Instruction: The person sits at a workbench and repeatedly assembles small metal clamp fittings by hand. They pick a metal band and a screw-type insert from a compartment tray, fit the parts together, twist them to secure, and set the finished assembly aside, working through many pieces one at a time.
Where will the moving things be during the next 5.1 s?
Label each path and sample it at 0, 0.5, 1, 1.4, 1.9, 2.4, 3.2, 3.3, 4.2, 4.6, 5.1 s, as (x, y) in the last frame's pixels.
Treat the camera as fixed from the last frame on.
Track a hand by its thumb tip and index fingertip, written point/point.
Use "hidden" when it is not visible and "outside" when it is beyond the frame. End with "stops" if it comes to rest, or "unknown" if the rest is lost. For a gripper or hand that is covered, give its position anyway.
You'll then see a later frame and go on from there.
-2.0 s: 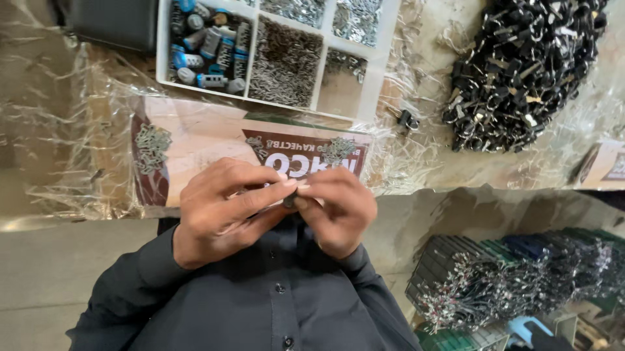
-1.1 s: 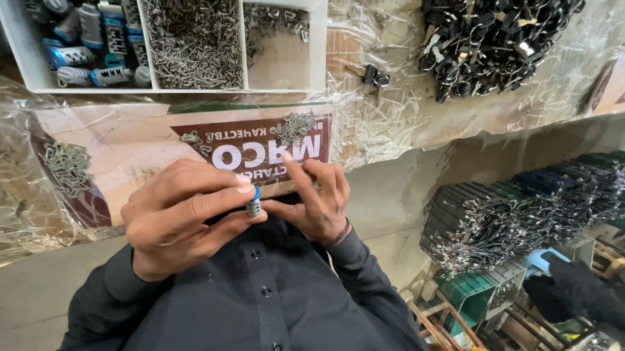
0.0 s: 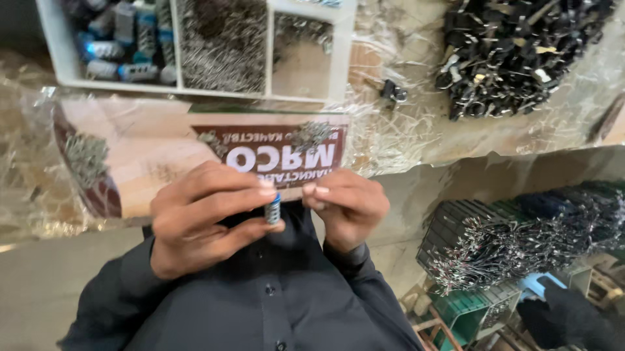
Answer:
metal lock cylinder with blue cap: (273, 210) (273, 209) (277, 211) (265, 200) (275, 202) (272, 205) (272, 202) (270, 204) (261, 222) (28, 236) (187, 204)
left hand: (275, 224)/(266, 192) (273, 216)/(268, 193) (274, 217)/(275, 194) (268, 213)/(258, 186) (275, 217)/(268, 190) (267, 215)/(265, 189) (269, 213)/(266, 188) (269, 216)/(265, 189) (260, 230)/(249, 209) (77, 237)/outside (192, 217)/(163, 196)
right hand: (303, 199)/(309, 195) (285, 206)/(290, 201) (289, 203)/(299, 185) (273, 193)/(285, 157) (305, 218)/(310, 211) (282, 205)/(289, 200) (289, 202)/(295, 192) (288, 203)/(294, 195) (285, 208)/(282, 184) (128, 206)/(112, 136) (238, 220)/(234, 216)

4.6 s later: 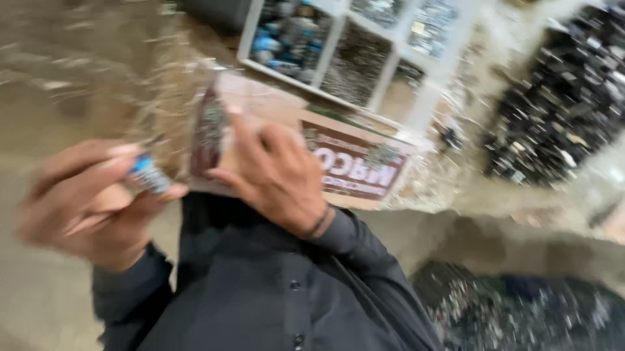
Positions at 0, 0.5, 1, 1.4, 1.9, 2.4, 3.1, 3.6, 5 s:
metal lock cylinder with blue cap: (149, 175) (273, 186) (318, 183) (324, 187) (319, 185) (324, 191) (343, 207) (335, 203) (336, 201)
left hand: (178, 188)/(124, 169) (271, 199)/(263, 173) (312, 189)/(315, 166) (320, 199)/(325, 167) (317, 194)/(323, 167) (323, 209)/(325, 175) (335, 219)/(342, 192) (328, 211)/(335, 188) (335, 212)/(338, 189)
right hand: (218, 175)/(237, 115) (300, 214)/(302, 208) (336, 200)/(341, 199) (328, 193)/(345, 190) (328, 199)/(330, 181) (352, 201)/(379, 186) (351, 227)/(361, 211) (337, 214)/(347, 210) (321, 209)/(344, 188)

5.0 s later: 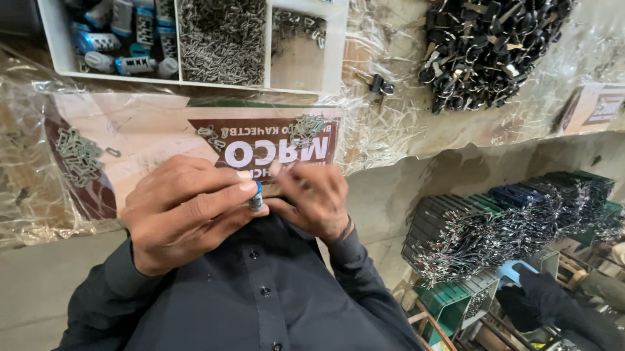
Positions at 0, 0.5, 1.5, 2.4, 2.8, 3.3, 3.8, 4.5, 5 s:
metal lock cylinder with blue cap: (255, 196) (261, 198) (277, 182) (250, 163) (244, 181) (245, 179) (230, 186) (213, 187) (227, 193)
black-headed keys on a ring: (381, 86) (381, 86) (381, 86) (377, 94) (295, 175) (265, 174) (259, 180) (257, 194) (259, 203)
left hand: (262, 206)/(249, 184) (264, 209)/(251, 186) (262, 199)/(265, 173) (236, 174)/(243, 156) (237, 180)/(237, 168) (239, 185)/(238, 177) (223, 190)/(220, 185) (203, 188)/(189, 163) (229, 197)/(210, 162)
right hand: (268, 196)/(280, 170) (282, 183)/(291, 177) (278, 187)/(282, 166) (367, 100)/(383, 96) (292, 180)/(308, 167) (263, 183)/(271, 168) (262, 182)/(268, 170) (239, 196)/(263, 171) (233, 212)/(235, 182)

